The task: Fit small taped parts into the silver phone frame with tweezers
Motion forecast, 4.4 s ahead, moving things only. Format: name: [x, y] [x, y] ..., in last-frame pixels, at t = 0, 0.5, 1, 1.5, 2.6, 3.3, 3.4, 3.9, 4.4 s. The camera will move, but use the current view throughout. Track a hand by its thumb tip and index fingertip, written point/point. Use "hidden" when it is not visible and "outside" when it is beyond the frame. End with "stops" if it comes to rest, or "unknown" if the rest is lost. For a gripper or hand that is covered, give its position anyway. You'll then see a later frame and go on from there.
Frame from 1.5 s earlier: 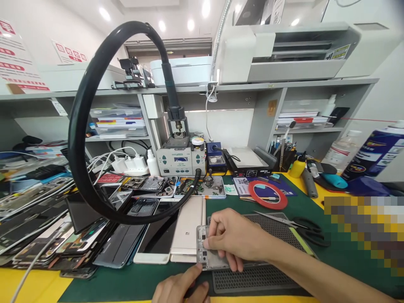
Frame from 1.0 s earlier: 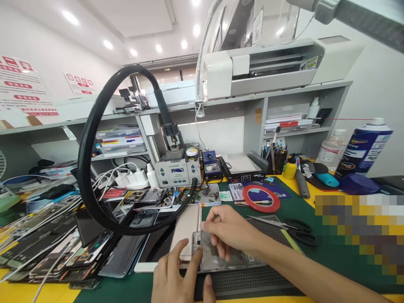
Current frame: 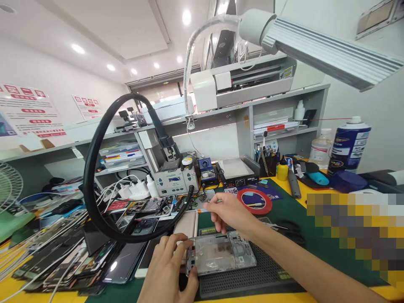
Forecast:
small taped phone part: hidden hidden [218, 224] hidden [223, 223] [229, 220] [229, 221] [230, 218] [230, 212]
right hand: [203, 207]/[202, 209] [224, 185]/[223, 183] [242, 197]/[241, 196] [242, 197]/[241, 195] [241, 197]/[241, 197] [232, 219]/[230, 221] [231, 221]/[230, 223] [231, 216]/[233, 221] [231, 209]/[234, 215]

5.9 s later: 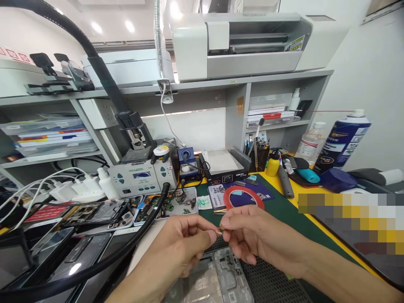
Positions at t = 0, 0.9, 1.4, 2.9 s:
red tape roll: [244, 199] [244, 199] [244, 199] [237, 195]
small taped phone part: [219, 232] [219, 228] [207, 219] [182, 202]
left hand: [222, 229]/[221, 239] [225, 223]/[220, 239] [211, 216]/[204, 230] [182, 196]/[185, 206]
right hand: [222, 224]/[227, 236] [219, 221]/[224, 228] [222, 206]/[226, 213] [239, 205]/[238, 199]

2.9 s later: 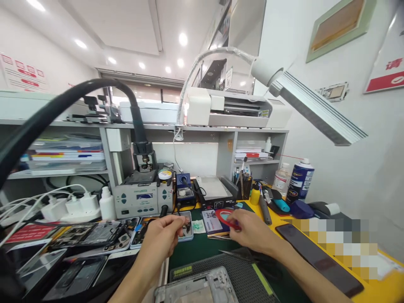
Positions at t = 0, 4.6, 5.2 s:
small taped phone part: [186, 221] [191, 225] [176, 229]
left hand: [187, 215]/[187, 225] [191, 229]/[186, 230] [177, 229]/[177, 237]
right hand: [229, 227]/[228, 222] [311, 302]/outside [223, 232]/[221, 226]

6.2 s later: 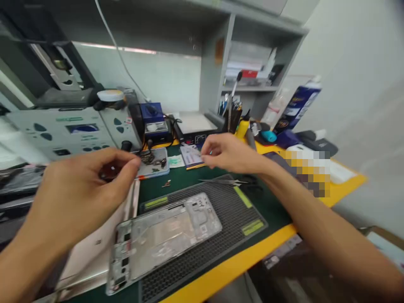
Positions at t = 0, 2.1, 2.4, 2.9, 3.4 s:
silver metal tweezers: hidden [201, 169] [210, 162] [207, 167] [218, 185]
small taped phone part: [139, 160] [171, 187] [174, 186] [173, 189] [175, 195]
left hand: [136, 169]/[134, 169] [175, 183]/[169, 184] [179, 184]/[177, 186] [176, 189]/[177, 189] [175, 192]/[168, 177]
right hand: [200, 165]/[201, 165] [197, 181]/[195, 177] [195, 167]/[196, 179] [194, 169]/[192, 172] [188, 180]/[182, 180]

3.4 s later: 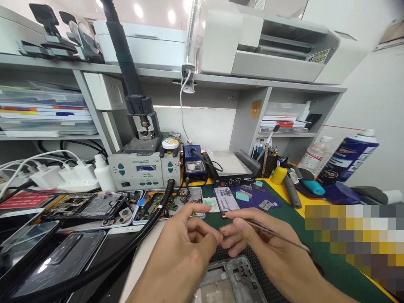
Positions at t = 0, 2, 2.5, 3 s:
silver metal tweezers: [270, 233] [280, 226] [284, 231] [289, 237]
small taped phone part: [221, 237] [216, 218] [219, 217] [221, 220]
left hand: [224, 234]/[211, 210] [218, 212]/[213, 227] [222, 215]/[218, 231] [224, 217]/[220, 231]
right hand: [236, 221]/[226, 217] [249, 232]/[238, 223] unknown

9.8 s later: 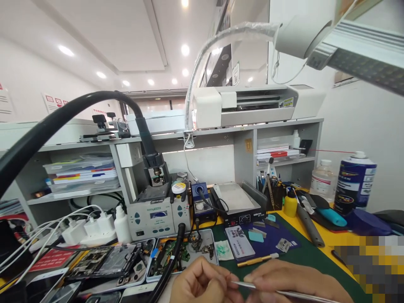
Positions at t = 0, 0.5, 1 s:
silver metal tweezers: hidden [295, 279] [293, 271]

